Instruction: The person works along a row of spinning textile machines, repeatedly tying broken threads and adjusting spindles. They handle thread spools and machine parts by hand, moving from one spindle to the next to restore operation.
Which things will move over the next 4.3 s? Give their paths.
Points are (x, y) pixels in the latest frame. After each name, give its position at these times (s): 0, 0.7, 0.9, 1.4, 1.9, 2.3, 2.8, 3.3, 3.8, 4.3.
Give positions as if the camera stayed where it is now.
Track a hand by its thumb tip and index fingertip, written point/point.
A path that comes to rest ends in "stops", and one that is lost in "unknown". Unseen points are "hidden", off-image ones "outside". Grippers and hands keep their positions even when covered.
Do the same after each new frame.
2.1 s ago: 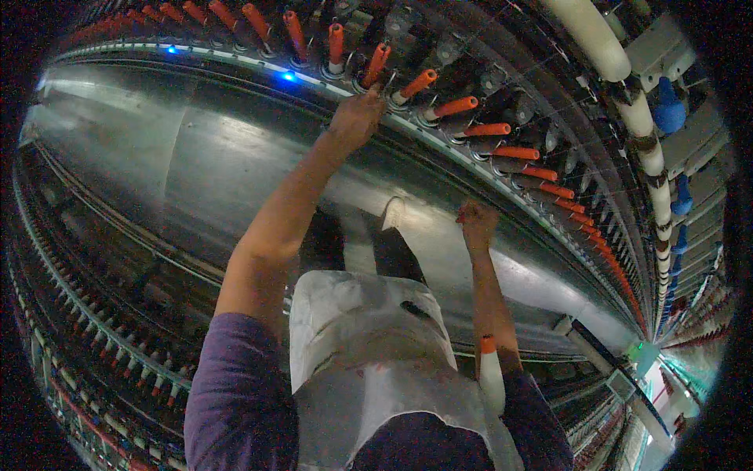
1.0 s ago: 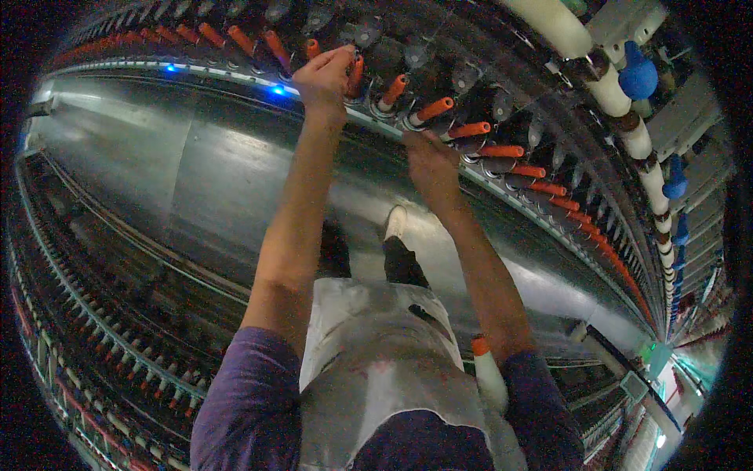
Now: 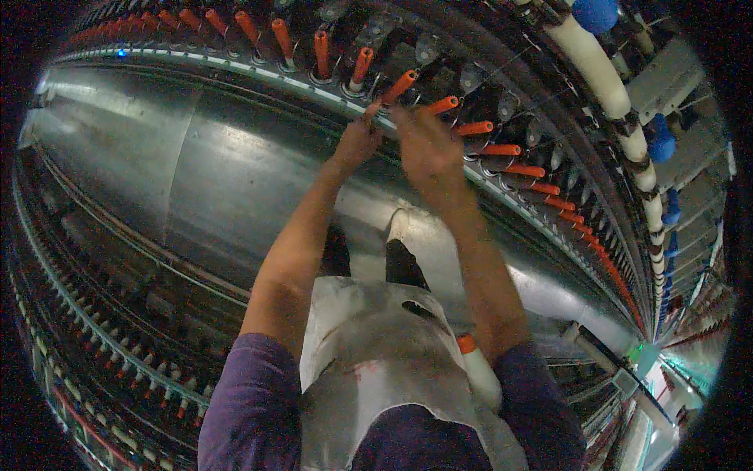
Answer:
left hand: (378, 128)/(381, 104) (370, 47)/(383, 36) (423, 79)/(435, 96) (386, 108)/(397, 111) (312, 128)/(330, 126) (247, 115)/(258, 114) outside outside outside outside
right hand: (407, 128)/(396, 112) (422, 91)/(426, 87) (416, 84)/(410, 78) (471, 27)/(468, 24) (470, 22)/(490, 19) (302, 198)/(300, 188) (333, 272)/(335, 271) (362, 264)/(365, 265) (347, 272)/(352, 271) (351, 270)/(356, 270)

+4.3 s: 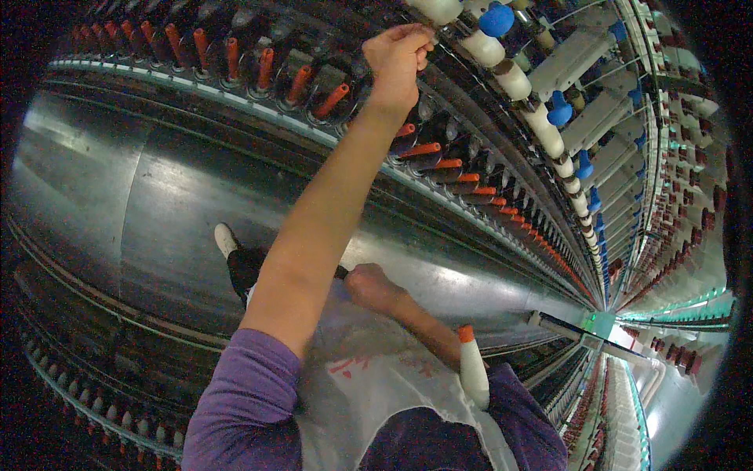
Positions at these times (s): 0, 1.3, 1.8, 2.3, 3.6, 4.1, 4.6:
white segmented clearer roller: (435, 7) (435, 7) (435, 7) (435, 7) (435, 7) outside hidden
left hand: (426, 35)/(426, 35) (420, 29)/(414, 28) (282, 221)/(282, 211) (413, 41)/(414, 40) (229, 305)/(247, 292) outside unknown
right hand: (353, 291)/(356, 291) (359, 287)/(362, 286) (355, 279)/(355, 280) (347, 274)/(348, 275) (305, 240)/(306, 241) (263, 344)/(268, 335) (241, 294)/(242, 285)

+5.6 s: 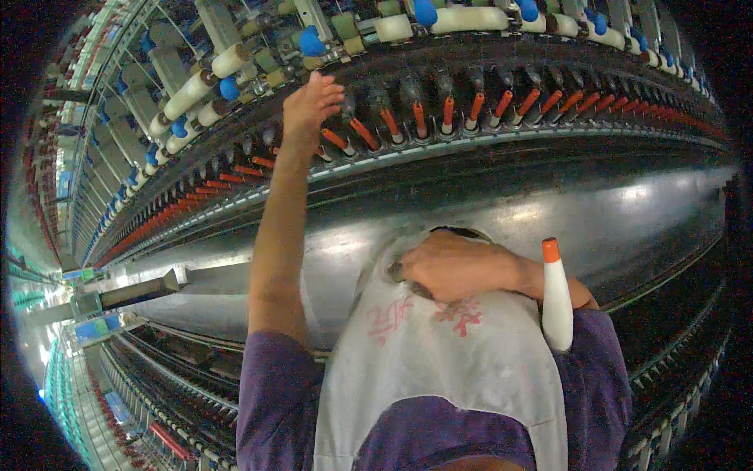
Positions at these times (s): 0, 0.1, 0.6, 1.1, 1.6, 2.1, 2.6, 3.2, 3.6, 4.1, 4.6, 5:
left hand: (313, 73)/(329, 81) (315, 62)/(333, 71) (334, 139)/(337, 137) (329, 182)/(336, 174) (326, 101)/(338, 106) (344, 71)/(354, 77) (349, 68)/(354, 65) (351, 66)/(359, 63) (375, 160)/(374, 166) (306, 228)/(315, 217) (327, 89)/(338, 99) (332, 75)/(346, 82)
right hand: (437, 283)/(429, 277) (426, 282)/(423, 274) (369, 176)/(365, 181) (340, 73)/(346, 66) (352, 76)/(360, 80) (351, 77)/(358, 77) (349, 84)/(353, 79) (355, 84)/(362, 87) (364, 172)/(363, 166) (332, 303)/(324, 290) (329, 262)/(322, 249) (415, 221)/(408, 211)

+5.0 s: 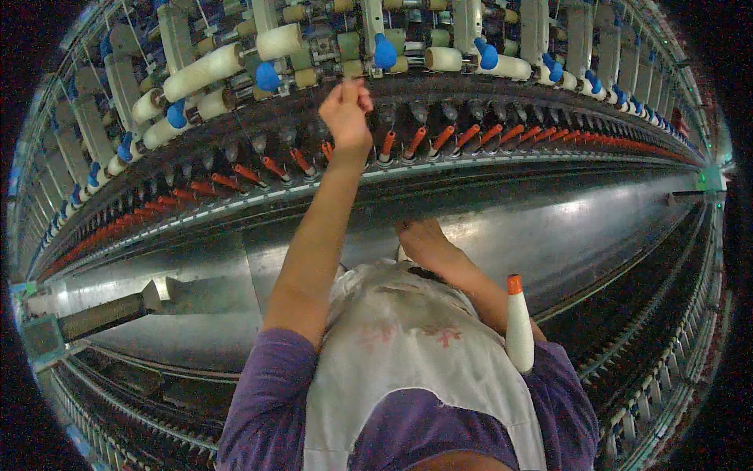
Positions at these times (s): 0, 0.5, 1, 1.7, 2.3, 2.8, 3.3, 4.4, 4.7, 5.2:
left hand: (346, 86)/(359, 96) (357, 273)/(347, 239) (325, 252)/(334, 254) (359, 186)/(363, 180) (342, 179)/(343, 177) (353, 168)/(361, 174) (373, 189)/(356, 170) (366, 199)/(359, 189) (333, 143)/(333, 139) (351, 77)/(347, 72)
right hand: (410, 240)/(402, 230) (398, 227)/(396, 225) (368, 242)/(355, 215) (462, 198)/(461, 196) (441, 178)/(439, 180) (438, 195)/(438, 194) (382, 190)/(371, 182) (405, 131)/(394, 126) (358, 163)/(357, 159) (417, 159)/(412, 155)

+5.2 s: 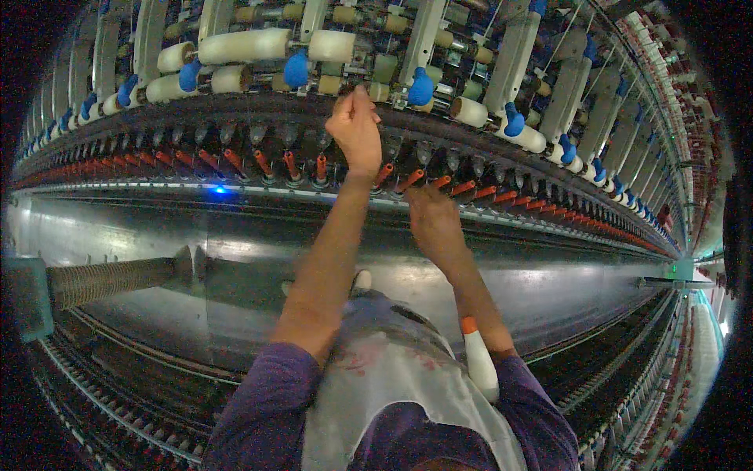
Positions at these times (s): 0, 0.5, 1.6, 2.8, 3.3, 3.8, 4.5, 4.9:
white segmented clearer roller: (244, 46) (244, 46) (244, 46) (244, 46) (275, 38) (349, 76) (352, 81) (352, 81)
left hand: (373, 97)/(371, 91) (373, 91)/(366, 86) (346, 132)/(340, 130) (302, 195)/(317, 162) (269, 56)/(301, 25) (339, 85)/(376, 59) (337, 157)/(344, 124) (367, 219)/(365, 203)
right hand: (412, 199)/(408, 194) (421, 214)/(416, 206) (404, 196)/(398, 192) (337, 276)/(336, 274) (362, 240)/(360, 235) (370, 187)/(371, 179) (374, 254)/(373, 253) (382, 282)/(380, 277)

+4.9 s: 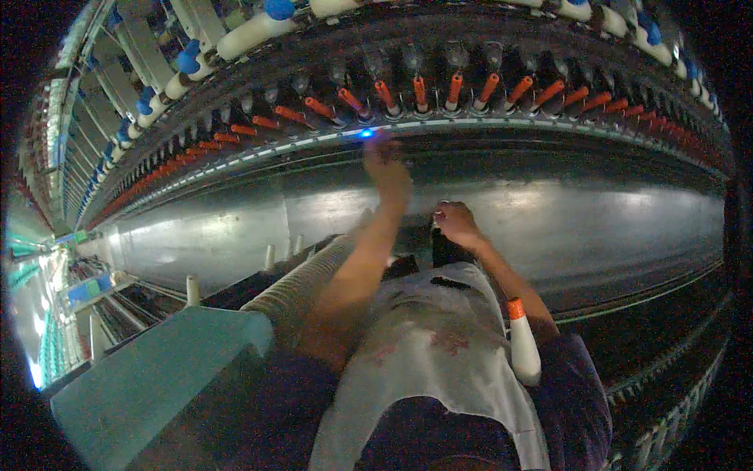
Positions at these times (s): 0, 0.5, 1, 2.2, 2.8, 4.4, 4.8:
orange bobbin tube: hidden hidden hidden (339, 131) (346, 97) (264, 260) (238, 271)
left hand: (393, 149)/(384, 132) (440, 298)/(443, 287) (251, 300)/(260, 295) (374, 185)/(379, 179) (364, 95)/(355, 88) (322, 279)/(343, 264) (299, 286)/(320, 277)
right hand: (436, 215)/(434, 209) (417, 290)/(414, 280) (407, 320)/(408, 318) (427, 199)/(433, 190) (484, 181)/(481, 179) (390, 120)/(391, 118) (345, 193)/(348, 189)

